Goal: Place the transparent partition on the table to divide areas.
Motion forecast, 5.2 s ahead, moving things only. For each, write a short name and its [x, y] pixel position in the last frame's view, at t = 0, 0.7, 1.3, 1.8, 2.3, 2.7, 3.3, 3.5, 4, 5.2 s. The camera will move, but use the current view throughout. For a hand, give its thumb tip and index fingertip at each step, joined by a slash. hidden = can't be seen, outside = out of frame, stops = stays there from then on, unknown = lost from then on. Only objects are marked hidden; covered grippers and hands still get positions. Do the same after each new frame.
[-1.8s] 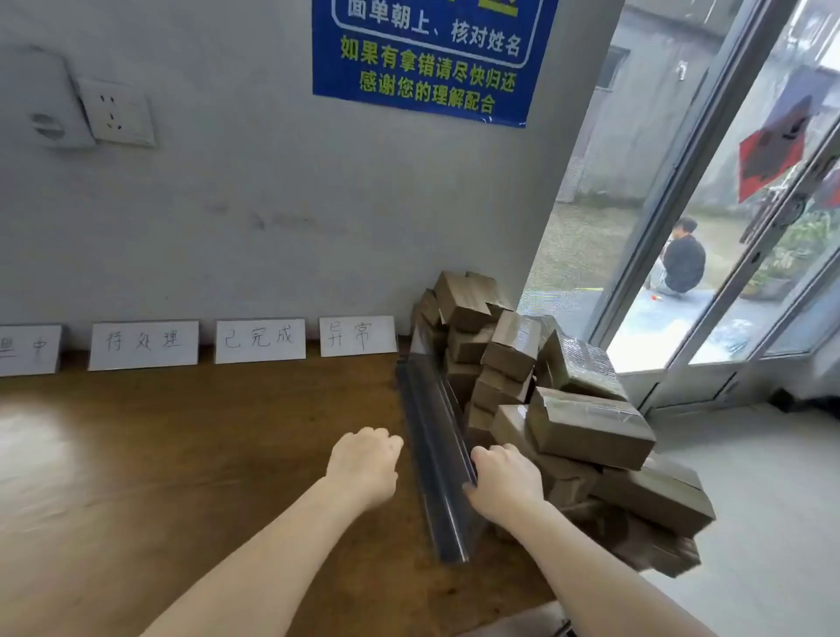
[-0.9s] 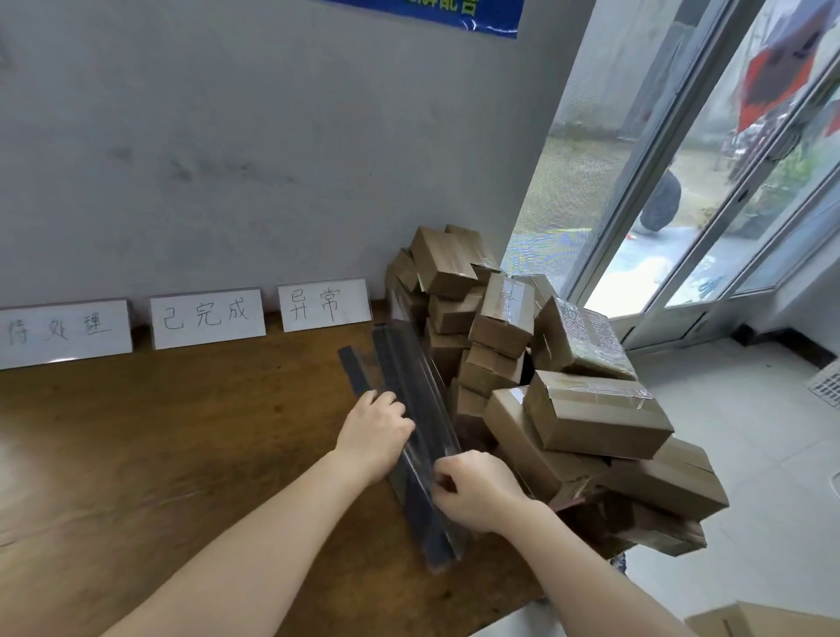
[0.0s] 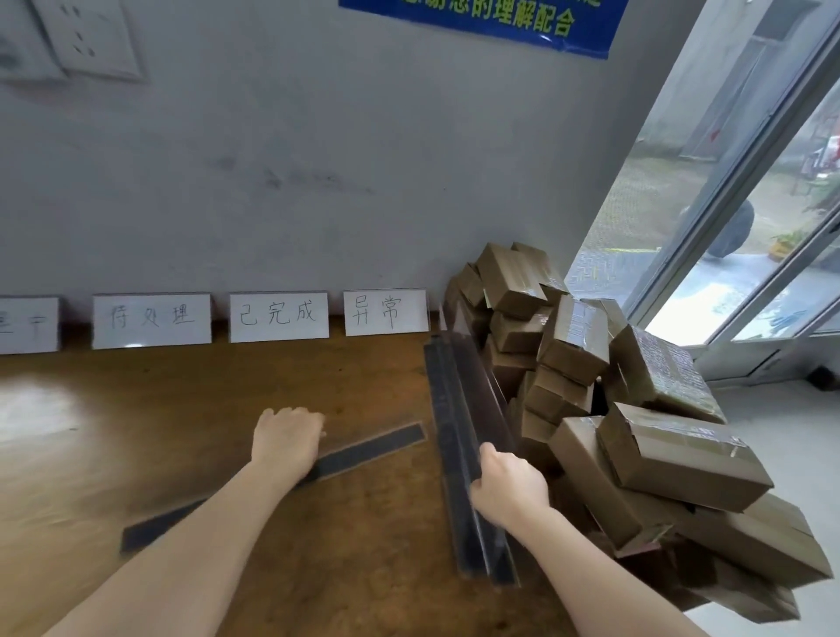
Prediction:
transparent partition with dark base strip: [282, 470] [224, 507] [149, 551] outside outside outside outside outside outside outside
transparent partition with dark base strip: [475, 453] [371, 485] [288, 541] [100, 551] outside outside outside outside outside outside
left hand: [315, 430]/[315, 430] [166, 503]/[182, 500] outside outside outside outside outside outside outside outside
right hand: [473, 473]/[476, 449] [371, 507]/[380, 473] [277, 603]/[280, 561] [22, 636]/[47, 571] outside outside outside outside outside outside

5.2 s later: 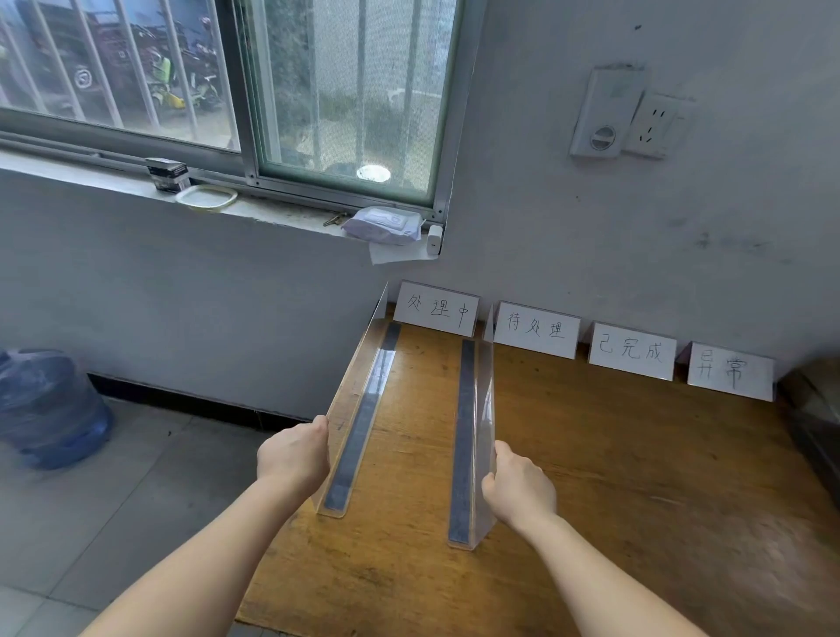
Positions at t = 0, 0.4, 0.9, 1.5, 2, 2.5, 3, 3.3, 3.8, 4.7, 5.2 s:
transparent partition with dark base strip: hidden hidden hidden hidden hidden hidden outside outside outside [742, 563] [752, 593]
left hand: [314, 439]/[319, 438] [321, 432]/[319, 431] [363, 406]/[365, 391] [504, 410]/[514, 402] [724, 497]/[719, 479] outside outside outside outside [745, 525]/[735, 516] [730, 538]/[708, 509]
right hand: [500, 469]/[492, 448] [479, 459]/[493, 460] [498, 445]/[513, 424] [641, 495]/[656, 467] outside outside outside outside outside outside outside

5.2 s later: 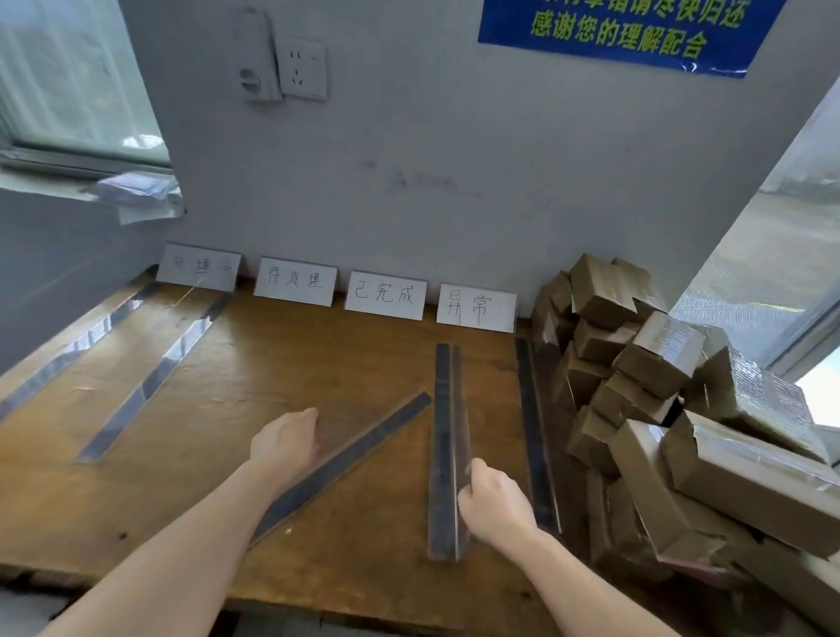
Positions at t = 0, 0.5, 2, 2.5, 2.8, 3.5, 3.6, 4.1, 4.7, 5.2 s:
transparent partition with dark base strip: [308, 473] [278, 497] [262, 384] [267, 386] stops
transparent partition with dark base strip: [449, 444] [413, 459] [393, 400] [391, 400] [397, 401] [399, 401] [399, 401] [398, 400] [397, 401] [403, 404]
left hand: [309, 430]/[314, 411] [212, 488]/[216, 503] [225, 402]/[238, 406] [224, 403]/[241, 405] [230, 404]/[247, 404] [234, 402]/[250, 401] [234, 403]/[249, 401] [236, 401]/[245, 395] [245, 387]/[253, 367] [263, 380]/[267, 359]
right hand: [462, 476]/[462, 464] [422, 493]/[420, 487] [403, 434]/[417, 413] [400, 435]/[413, 416] [409, 436]/[419, 419] [411, 436]/[421, 418] [412, 438]/[422, 421] [403, 425]/[424, 413] [403, 413]/[434, 399] [415, 435]/[426, 410]

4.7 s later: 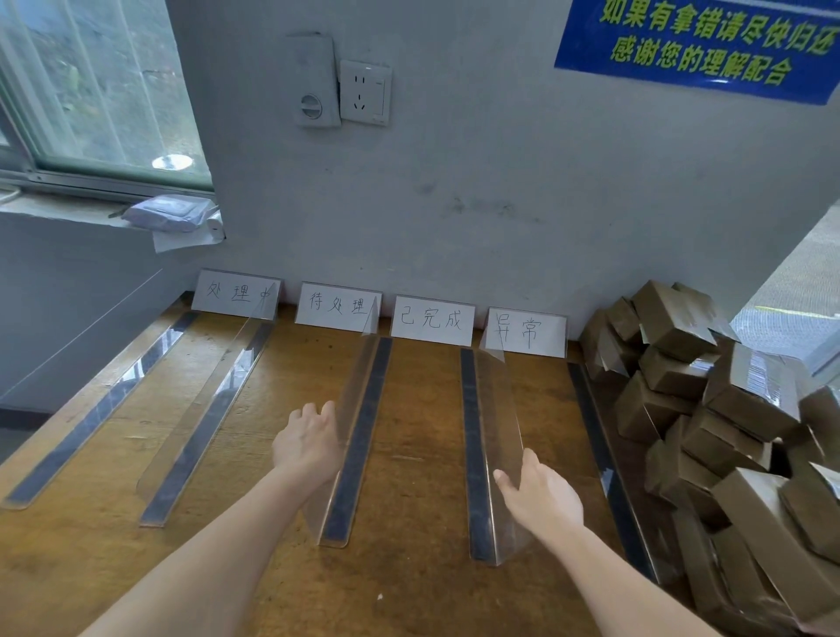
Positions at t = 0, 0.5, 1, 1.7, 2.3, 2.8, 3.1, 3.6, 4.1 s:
left hand: [327, 437]/[331, 413] [345, 429]/[346, 404] [310, 433]/[327, 427] [318, 424]/[330, 430] [319, 438]/[331, 425] [343, 431]/[343, 407] [386, 415]/[389, 376] [483, 428]/[487, 390] [544, 450]/[525, 449]
right hand: [498, 462]/[523, 444] [510, 485]/[516, 456] [506, 483]/[512, 457] [509, 484]/[509, 463] [503, 474]/[516, 458] [511, 455]/[526, 441] [534, 458]/[551, 433] [629, 479]/[644, 461] [682, 497]/[678, 479]

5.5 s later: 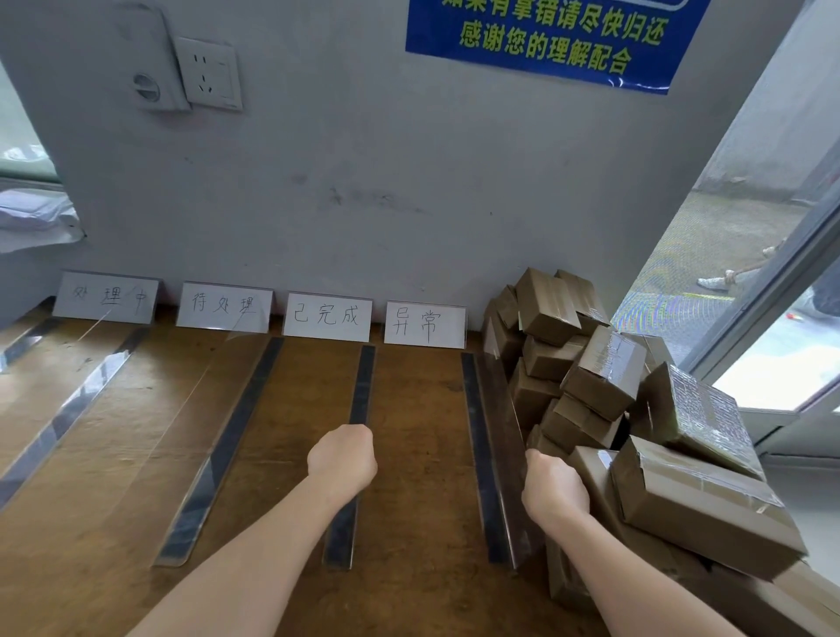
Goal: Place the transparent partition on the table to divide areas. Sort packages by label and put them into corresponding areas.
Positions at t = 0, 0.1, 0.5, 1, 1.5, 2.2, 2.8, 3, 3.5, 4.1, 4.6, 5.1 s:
cardboard box with pink note: [706, 506] [706, 506] [706, 506] [706, 506] [706, 506] [706, 506] [729, 520] [734, 521] [733, 515] [724, 517] [735, 518] [786, 499]
cardboard box with yellow note: [781, 600] [781, 600] [781, 600] [781, 600] [781, 600] [781, 600] [781, 600] [781, 600] [778, 611] [769, 609] [793, 612] outside
left hand: [354, 449]/[367, 461] [354, 449]/[366, 462] [363, 447]/[370, 460] [364, 445]/[369, 458] [382, 425]/[384, 411] [562, 431]/[569, 401] [686, 531]/[681, 444] [694, 541]/[677, 442] [708, 551]/[678, 448] [699, 551]/[674, 450] [713, 556]/[683, 453] [797, 538]/[715, 457]
right hand: [534, 476]/[523, 462] [536, 475]/[524, 458] [532, 479]/[525, 459] [518, 464]/[526, 444] [511, 453]/[519, 427] [662, 471]/[678, 438] [769, 559]/[782, 495] [791, 568]/[792, 499] [741, 630]/[762, 518] [748, 630]/[768, 529] outside/[779, 538] outside/[835, 550]

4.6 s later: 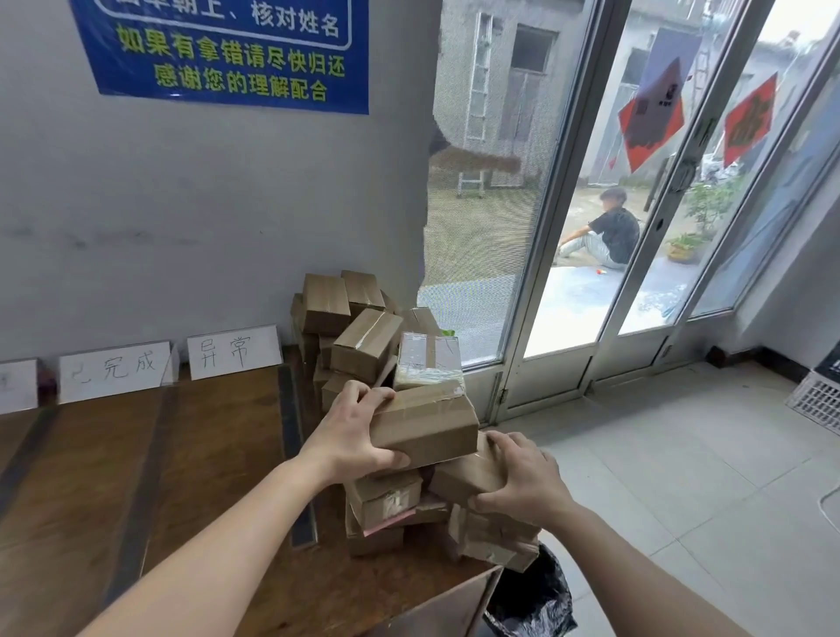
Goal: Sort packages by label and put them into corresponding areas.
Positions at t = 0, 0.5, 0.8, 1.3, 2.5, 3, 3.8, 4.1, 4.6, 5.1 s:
cardboard box with pink note: [423, 424] [415, 395] [396, 390] [309, 405] outside outside outside outside outside outside
cardboard box with yellow note: [478, 479] [498, 457] [467, 421] [390, 423] [70, 490] outside outside outside outside outside
left hand: [409, 459]/[394, 390] [409, 418]/[394, 383] [356, 405]/[383, 400] [312, 445]/[299, 410] outside outside outside outside outside outside
right hand: [470, 499]/[482, 431] [490, 445]/[488, 423] [494, 398]/[457, 408] [388, 431]/[396, 409] [80, 488]/[122, 456] outside outside outside outside outside

